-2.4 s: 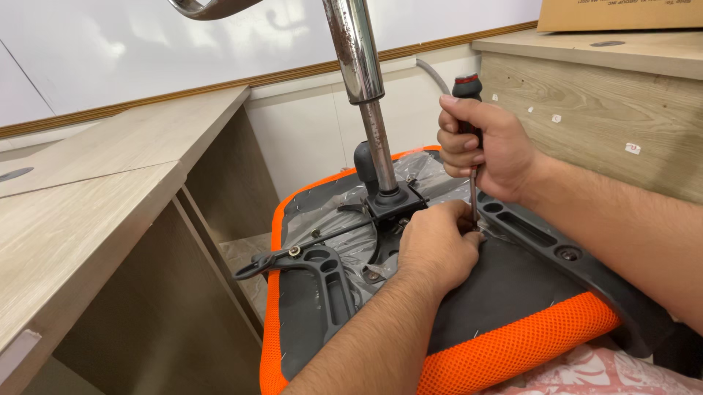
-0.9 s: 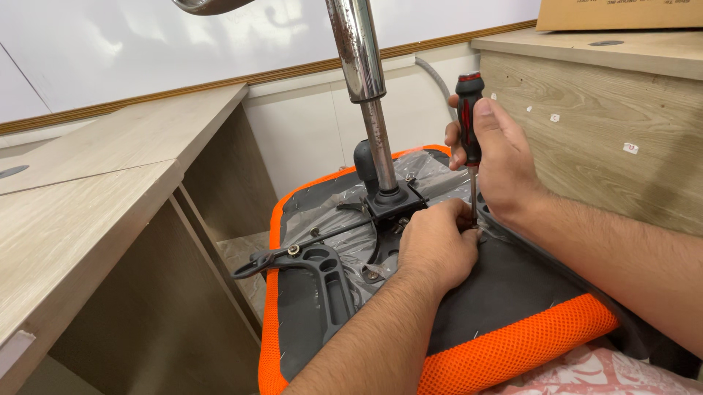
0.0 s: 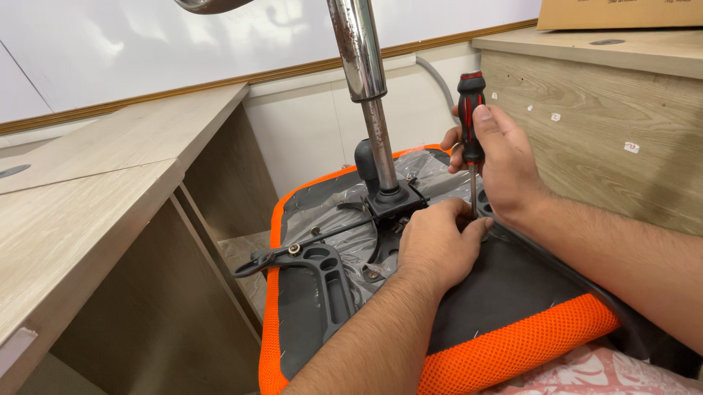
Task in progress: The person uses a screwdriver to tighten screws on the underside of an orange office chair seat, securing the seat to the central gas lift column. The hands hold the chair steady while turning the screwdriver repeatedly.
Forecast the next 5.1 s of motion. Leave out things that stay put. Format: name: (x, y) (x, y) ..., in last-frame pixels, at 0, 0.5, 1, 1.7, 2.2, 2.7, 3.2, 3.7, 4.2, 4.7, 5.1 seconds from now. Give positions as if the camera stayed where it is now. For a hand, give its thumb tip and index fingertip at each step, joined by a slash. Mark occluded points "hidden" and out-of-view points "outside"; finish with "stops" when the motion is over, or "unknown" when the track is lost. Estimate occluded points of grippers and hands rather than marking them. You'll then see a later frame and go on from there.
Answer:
red and black screwdriver: (471, 140) (464, 139) (462, 140) (461, 135) (459, 136) (460, 146) (459, 136) (454, 148) (454, 149) (461, 148) (465, 140)
left hand: (489, 226)/(473, 223) (481, 222)/(474, 220) (482, 224)/(474, 221) (483, 229)/(473, 222) (478, 231)/(472, 218) (474, 230)/(468, 217) (471, 231)/(468, 215) (474, 229)/(468, 215) stops
right hand: (480, 109)/(457, 116) (468, 116)/(444, 125) (465, 118)/(443, 129) (444, 139)/(443, 140) (443, 146)/(448, 138) (460, 133)/(444, 140) (443, 138)/(439, 141) (453, 135)/(440, 140) (456, 133)/(438, 139) (458, 134)/(443, 138) (445, 142)/(455, 131)

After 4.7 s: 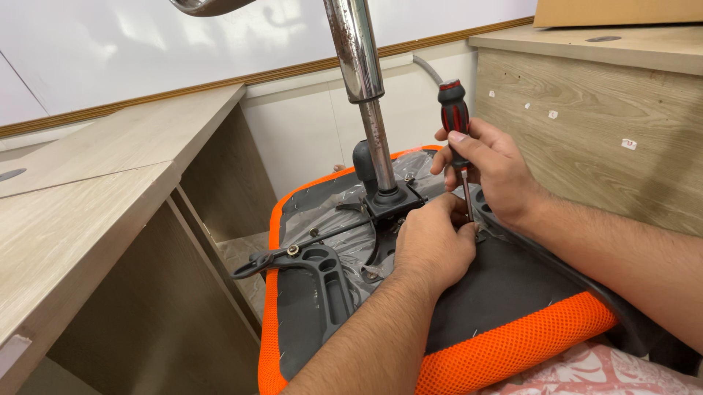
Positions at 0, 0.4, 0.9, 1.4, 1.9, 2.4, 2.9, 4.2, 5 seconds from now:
red and black screwdriver: (458, 148) (462, 141) (453, 136) (456, 150) (461, 149) (461, 149) (457, 145) (451, 144) (445, 157)
left hand: (476, 230)/(468, 215) (477, 230)/(465, 213) (475, 231)/(464, 215) (480, 232)/(470, 222) (479, 235)/(472, 228) (479, 231)/(473, 225) (479, 231)/(470, 230) stops
right hand: (455, 135)/(440, 138) (442, 143)/(452, 131) (449, 134)/(447, 139) (459, 131)/(445, 144) (459, 131)/(444, 139) (459, 137)/(441, 139) (453, 138)/(443, 141) (447, 144)/(444, 145) (445, 144)/(435, 145)

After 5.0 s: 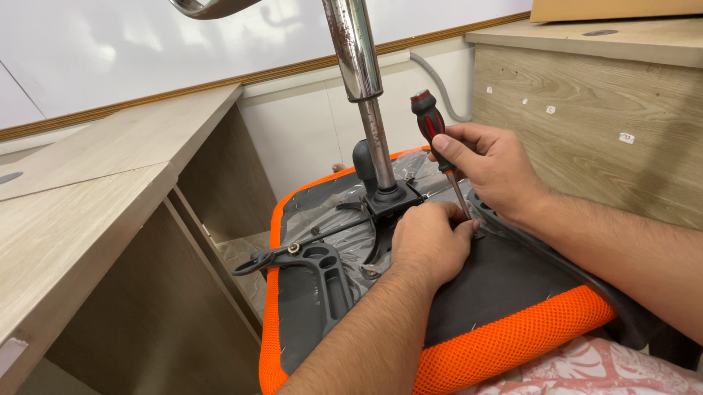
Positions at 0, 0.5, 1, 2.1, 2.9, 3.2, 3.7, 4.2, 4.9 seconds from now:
red and black screwdriver: (442, 154) (468, 140) (461, 140) (463, 136) (459, 141) (449, 150) (455, 140) (456, 142) (449, 152)
left hand: (477, 226)/(468, 226) (475, 228)/(469, 225) (474, 230)/(468, 225) (473, 230)/(469, 225) (474, 228)/(468, 225) (480, 222)/(462, 217) stops
right hand: (441, 141)/(430, 142) (445, 135)/(437, 144) (442, 143)/(435, 151) (449, 138)/(440, 144) (442, 148)/(448, 143) (449, 140)/(440, 145) (440, 147)/(443, 142) (441, 147)/(445, 143) (450, 138)/(438, 146)

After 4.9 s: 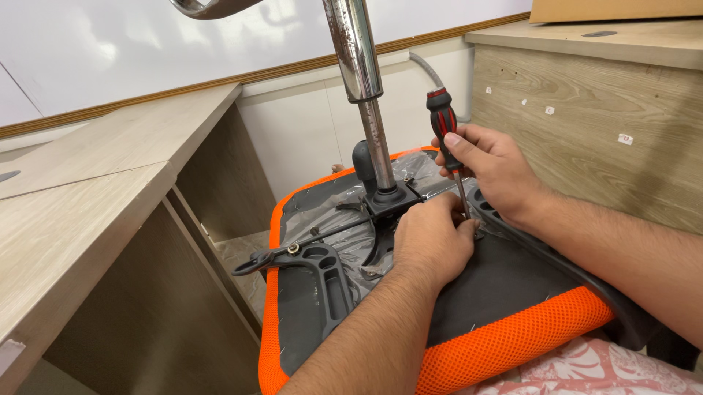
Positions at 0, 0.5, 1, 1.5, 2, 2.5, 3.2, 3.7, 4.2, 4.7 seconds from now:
red and black screwdriver: (449, 151) (454, 140) (456, 142) (459, 145) (454, 148) (452, 147) (457, 141) (461, 140) (459, 145) (457, 149)

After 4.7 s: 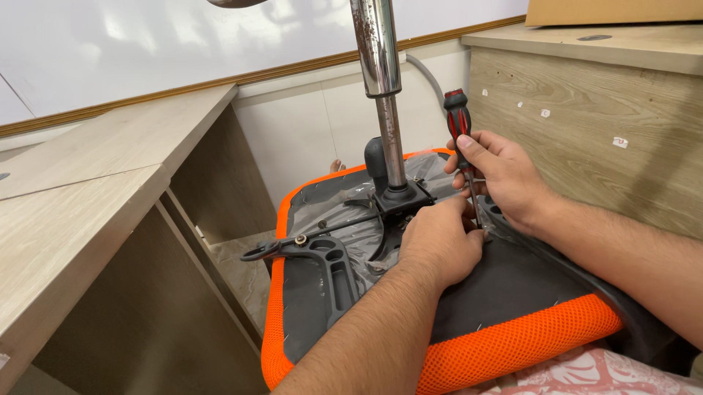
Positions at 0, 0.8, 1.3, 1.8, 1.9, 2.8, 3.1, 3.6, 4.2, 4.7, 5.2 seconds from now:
red and black screwdriver: (462, 151) (461, 146) (464, 149) (464, 149) (464, 150) (461, 153) (456, 154) (449, 157) (449, 155) (455, 154) (454, 160)
left hand: (483, 238)/(472, 222) (478, 241)/(469, 221) (476, 244)/(471, 222) (476, 245)/(469, 224) (478, 246)/(470, 223) (476, 225)/(469, 214) (474, 221)/(466, 202) (470, 227)/(463, 217) (470, 228)/(463, 216) (467, 231)/(462, 217) (473, 243)/(465, 227)
right hand: (465, 139)/(451, 151) (451, 152)/(451, 147) (447, 154)/(453, 154) (452, 150)/(451, 152) (456, 146)/(451, 155) (449, 158)/(449, 153) (445, 162)/(451, 153) (448, 154)/(440, 158) (444, 160)/(443, 155) (444, 159)/(448, 148) (457, 143)/(448, 152)

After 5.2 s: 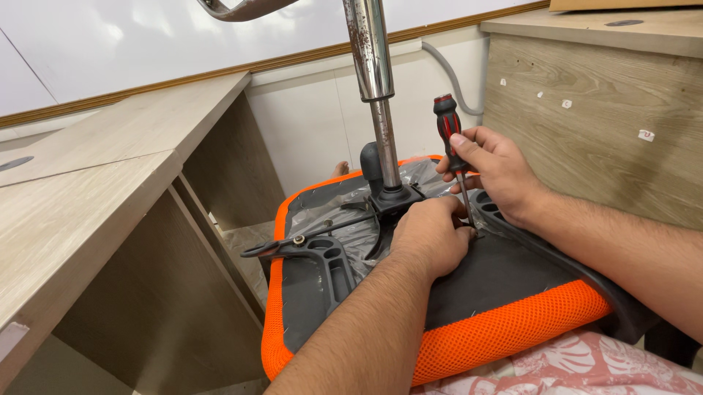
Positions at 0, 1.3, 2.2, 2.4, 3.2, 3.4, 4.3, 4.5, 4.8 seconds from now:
right hand: (458, 136)/(449, 145) (454, 141)/(445, 149) (449, 143)/(445, 149) (450, 141)/(445, 149) (450, 149)/(444, 146) (449, 146)/(442, 151) (448, 148)/(447, 149) (453, 141)/(445, 149) (447, 151)/(452, 146)

